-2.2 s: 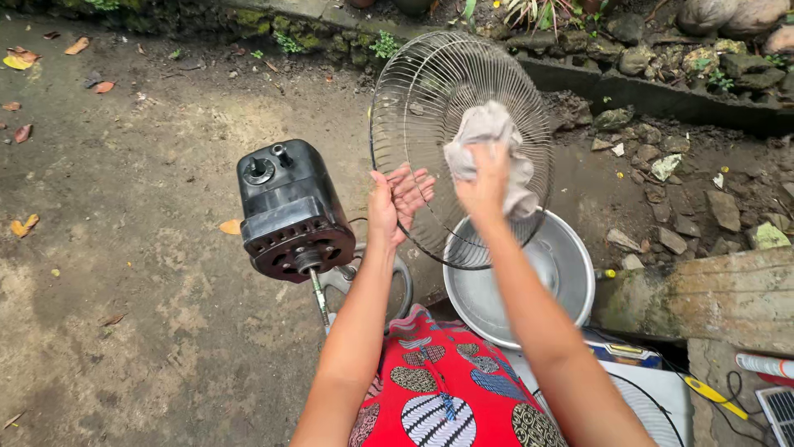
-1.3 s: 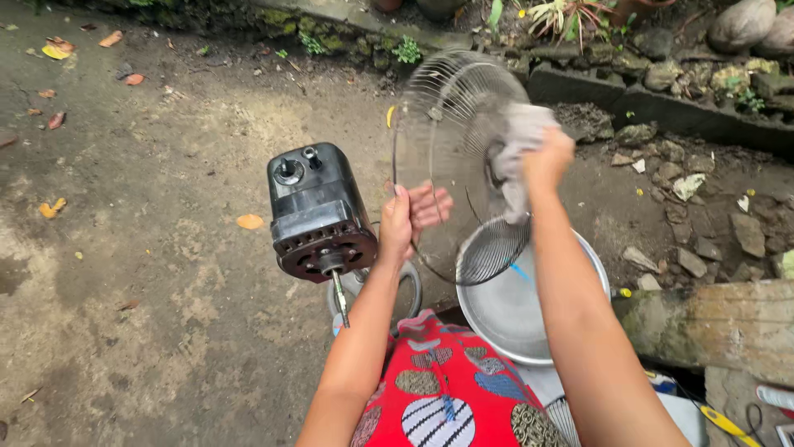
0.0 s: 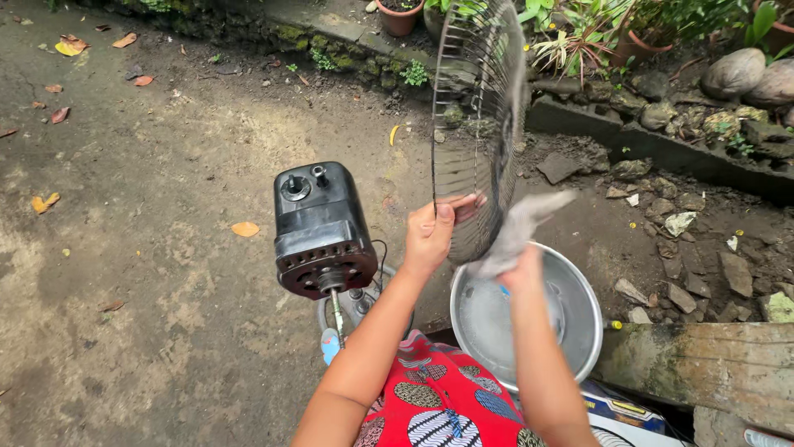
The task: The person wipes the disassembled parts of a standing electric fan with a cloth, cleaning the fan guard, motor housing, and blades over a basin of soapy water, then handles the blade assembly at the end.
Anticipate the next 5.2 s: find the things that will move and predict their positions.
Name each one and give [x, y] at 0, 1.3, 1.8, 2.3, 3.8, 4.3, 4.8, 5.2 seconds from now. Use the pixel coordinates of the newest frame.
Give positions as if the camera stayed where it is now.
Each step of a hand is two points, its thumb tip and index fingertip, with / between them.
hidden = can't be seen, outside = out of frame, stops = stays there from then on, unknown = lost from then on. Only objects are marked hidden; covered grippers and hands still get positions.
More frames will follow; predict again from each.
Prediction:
black wire rear fan guard: [479, 124] [499, 142] [507, 154] [496, 143] [451, 103] [502, 97] [564, 167] [529, 153]
gray cleaning cloth: [519, 231] [584, 240] [528, 199] [501, 201] [519, 253] [563, 202] [636, 275] [672, 265]
left hand: [447, 207]/[470, 199] [374, 190]/[400, 202] [392, 199]/[414, 213] [390, 195]/[411, 208] [391, 167]/[412, 177] [461, 218]/[475, 216] [378, 198]/[409, 200] [379, 192]/[412, 208]
right hand: [533, 220]/[511, 211] [553, 234]/[571, 213] [484, 207]/[503, 190] [471, 215]/[487, 193] [548, 230]/[531, 224] [595, 213]/[529, 184] [691, 271]/[672, 227] [696, 233]/[720, 232]

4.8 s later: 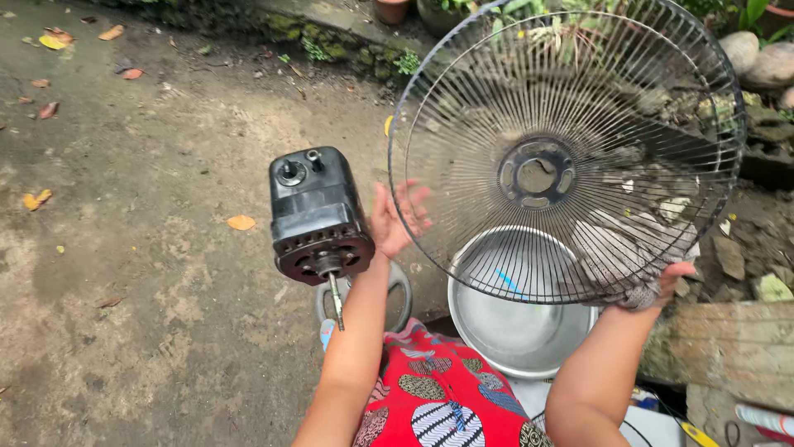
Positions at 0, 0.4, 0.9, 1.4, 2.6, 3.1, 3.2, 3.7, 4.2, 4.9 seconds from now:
black wire rear fan guard: [561, 151] [526, 138] [494, 120] [481, 120] [467, 124] [477, 112] [468, 112] [461, 101] [517, 48] [450, 127]
gray cleaning cloth: [633, 258] [668, 248] [470, 201] [466, 203] [492, 154] [452, 177] [488, 136] [457, 252] [534, 216] [530, 188]
left hand: [375, 187]/[407, 188] [376, 181]/[409, 196] [376, 189]/[403, 207] [372, 195]/[408, 202] [383, 198]/[406, 209] [377, 187]/[402, 199] [378, 189]/[406, 198] [374, 180]/[403, 193] [442, 183]/[465, 185] [387, 183]/[412, 171]
right hand: [688, 252]/[669, 209] [692, 215]/[717, 214] [457, 197]/[473, 181] [451, 199]/[467, 183] [479, 153]/[500, 129] [440, 155]/[458, 132] [454, 132]/[475, 111] [442, 238]/[444, 225] [548, 194]/[528, 176] [520, 198]/[539, 179]

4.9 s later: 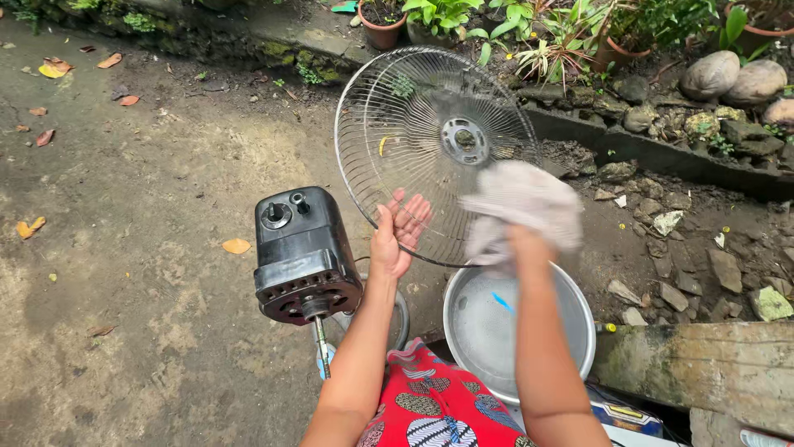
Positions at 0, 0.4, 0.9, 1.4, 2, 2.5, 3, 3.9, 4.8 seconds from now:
black wire rear fan guard: [439, 151] [433, 149] [443, 155] [439, 166] [435, 142] [480, 107] [484, 146] [473, 143] [450, 177]
gray cleaning cloth: [521, 209] [455, 182] [458, 204] [520, 181] [525, 193] [517, 203] [596, 245] [485, 211] [507, 183]
left hand: [379, 208]/[403, 194] [400, 220]/[417, 208] [403, 226]/[422, 227] [389, 222]/[407, 212] [414, 184]/[425, 181] [428, 214]/[446, 192] [359, 210]/[391, 196] [395, 201]/[422, 197] [377, 212]/[400, 208]
right hand: [511, 219]/[530, 199] [440, 203]/[453, 187] [443, 200]/[462, 179] [517, 165]/[526, 153] [559, 179]/[553, 171] [579, 219]/[548, 193] [610, 199]/[608, 226] [455, 191]/[462, 184] [495, 174]/[518, 161]

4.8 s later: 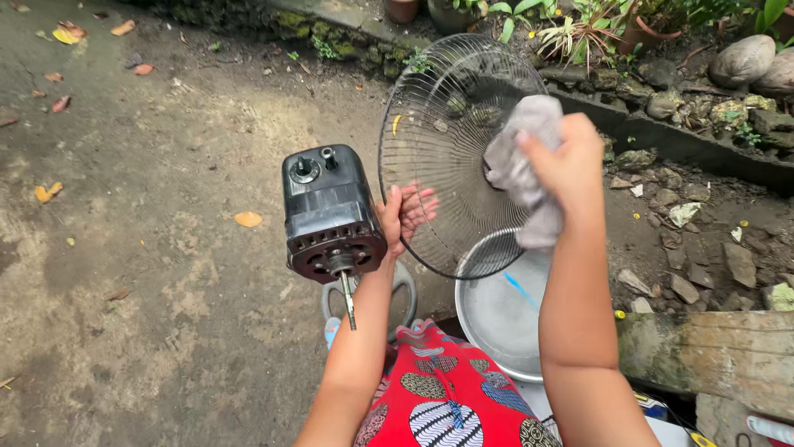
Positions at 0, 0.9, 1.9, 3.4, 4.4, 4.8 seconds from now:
black wire rear fan guard: [466, 156] [478, 140] [543, 198] [573, 271] [583, 278] [547, 254]
gray cleaning cloth: [526, 164] [524, 190] [534, 320] [443, 359] [531, 270] [613, 354]
left hand: [392, 189]/[415, 187] [394, 183]/[422, 178] [463, 281]/[456, 247] [422, 257]/[442, 256] [411, 256]/[436, 258] [404, 250]/[426, 248]
right hand: [514, 153]/[539, 142] [492, 199]/[505, 198] [573, 315]/[575, 297] [457, 352]/[462, 318] [500, 276]/[504, 250] [621, 337]/[646, 326]

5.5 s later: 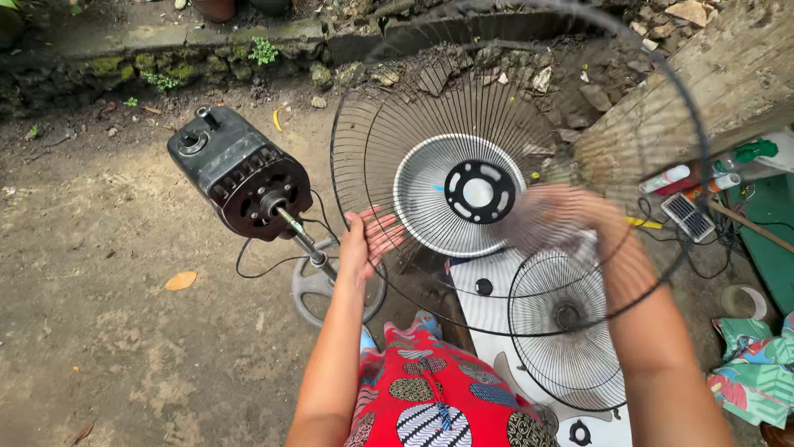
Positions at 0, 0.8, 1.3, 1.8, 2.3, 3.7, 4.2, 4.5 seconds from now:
black wire rear fan guard: [509, 171] [530, 261] [587, 306] [529, 212] [480, 139] [306, 146] [298, 203] [313, 235]
gray cleaning cloth: [540, 223] [560, 335] [536, 412] [621, 409] hidden hidden hidden hidden
left hand: [347, 211]/[378, 208] [393, 228]/[416, 240] [443, 226]/[465, 243] [384, 212]/[411, 215] [352, 232]/[355, 211] [121, 325]/[29, 351] [137, 330]/[129, 315] [170, 342]/[159, 314]
right hand: [588, 155]/[571, 149] [589, 331]/[592, 319] [578, 416]/[594, 409] [676, 382]/[686, 382] [556, 179]/[536, 176] [459, 131]/[436, 136] [345, 61]/[334, 59] [289, 146]/[274, 110]

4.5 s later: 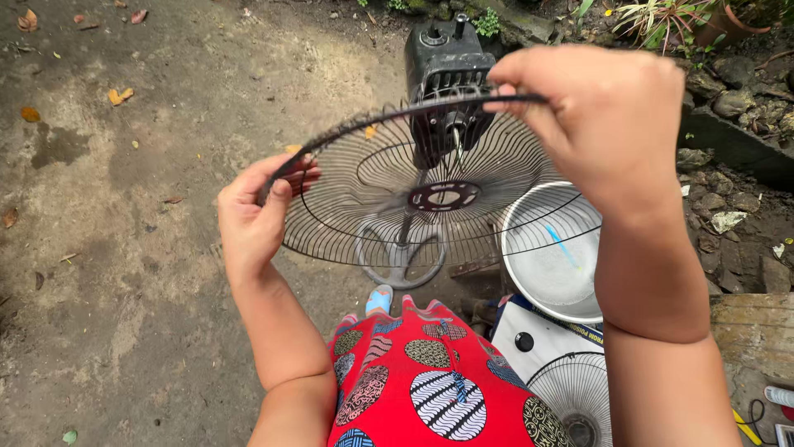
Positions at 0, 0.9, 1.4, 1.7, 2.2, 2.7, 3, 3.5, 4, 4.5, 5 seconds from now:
black wire rear fan guard: [440, 180] [478, 136] [476, 90] [474, 80] [474, 86] [474, 99] [484, 96] [419, 132] stops
left hand: [288, 179]/[292, 156] [274, 155]/[290, 143] [296, 126]/[309, 113] [303, 127]/[313, 114] [304, 130]/[317, 119] [313, 147]/[315, 135] [315, 144]/[272, 117] [514, 271]/[527, 220] [533, 382]/[578, 365] [477, 422]/[486, 421] [484, 352]/[461, 354]
right hand: [489, 97]/[503, 62] [632, 182]/[611, 185] [632, 112]/[614, 121] [618, 109]/[602, 116] [617, 102]/[603, 112] [604, 124]/[620, 122] [609, 142]/[654, 142] [559, 207]/[615, 205] [548, 399]/[590, 428] outside outside

